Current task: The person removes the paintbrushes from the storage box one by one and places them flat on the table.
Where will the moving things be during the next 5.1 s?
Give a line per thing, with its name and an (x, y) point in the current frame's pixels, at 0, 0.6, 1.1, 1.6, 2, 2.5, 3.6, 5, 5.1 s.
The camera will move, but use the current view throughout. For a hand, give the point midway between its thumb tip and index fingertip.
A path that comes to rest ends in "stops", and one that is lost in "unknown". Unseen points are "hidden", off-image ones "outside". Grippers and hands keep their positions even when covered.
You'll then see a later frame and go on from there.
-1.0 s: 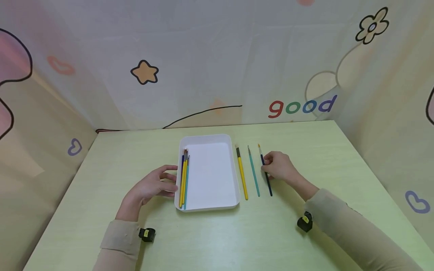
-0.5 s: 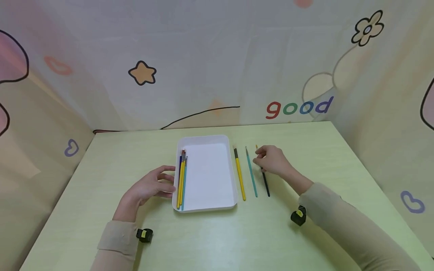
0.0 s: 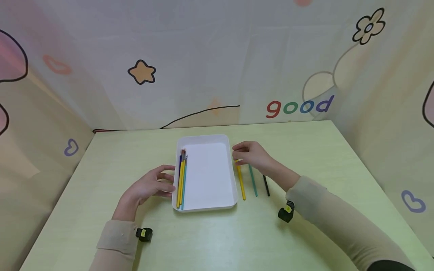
yellow flat paintbrush: (182, 178) (182, 178) (182, 178) (182, 178) (182, 178) (182, 178) (181, 174) (197, 171) (199, 170)
right hand: (234, 151) (212, 165) (201, 170) (196, 171) (193, 171) (191, 170) (185, 174) (200, 170) (202, 170)

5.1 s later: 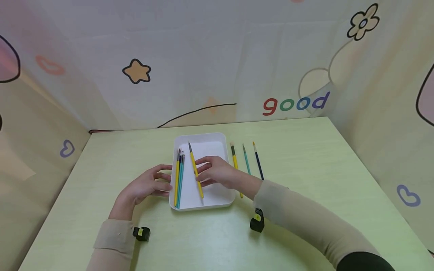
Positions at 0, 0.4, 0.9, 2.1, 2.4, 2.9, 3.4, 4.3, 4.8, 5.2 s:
yellow flat paintbrush: (196, 169) (206, 167) (216, 168) (250, 162) (258, 162) (265, 163) (270, 164) stops
right hand: (199, 169) (208, 167) (218, 168) (250, 162) (257, 162) (264, 163) (268, 163) (270, 166) (269, 165) (267, 159)

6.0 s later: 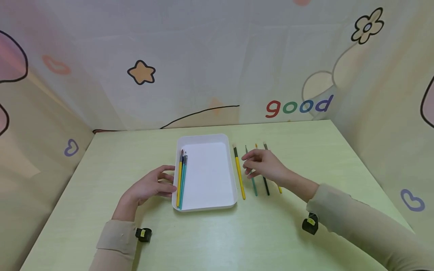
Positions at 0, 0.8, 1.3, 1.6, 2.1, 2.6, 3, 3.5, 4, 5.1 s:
right hand: (244, 160) (226, 164) (220, 168) (217, 169) (205, 171) (197, 172) (195, 171) (192, 172) (193, 171) (185, 181)

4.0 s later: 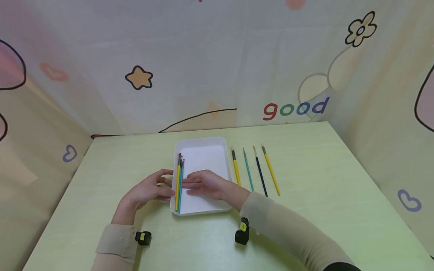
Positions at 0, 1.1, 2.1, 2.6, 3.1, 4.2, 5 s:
teal paintbrush: (181, 186) (178, 184) (177, 184) (178, 184) (178, 183) (195, 176) (217, 164)
right hand: (191, 174) (184, 184) (181, 185) (181, 184) (181, 184) (197, 173) (217, 162)

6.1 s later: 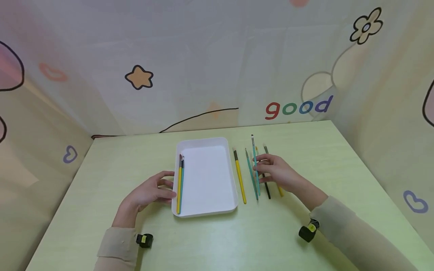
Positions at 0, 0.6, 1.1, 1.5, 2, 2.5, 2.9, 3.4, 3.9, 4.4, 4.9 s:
teal paintbrush: (256, 165) (275, 167) (284, 169) stops
right hand: (254, 161) (272, 163) (280, 166) (280, 166) (280, 165) (272, 161) (251, 160) (223, 167) (198, 176) (189, 175) (189, 174)

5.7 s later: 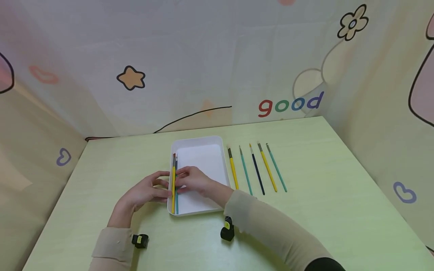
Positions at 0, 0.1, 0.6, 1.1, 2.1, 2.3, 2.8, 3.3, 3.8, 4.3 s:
yellow round-tip paintbrush: (174, 183) (173, 183) (174, 183) (185, 178) (225, 163) (232, 162) (244, 163) (259, 163) (269, 163) (275, 165)
right hand: (180, 176) (179, 177) (178, 178) (188, 172) (225, 158) (232, 157) (243, 158) (257, 158) (266, 157) (271, 159)

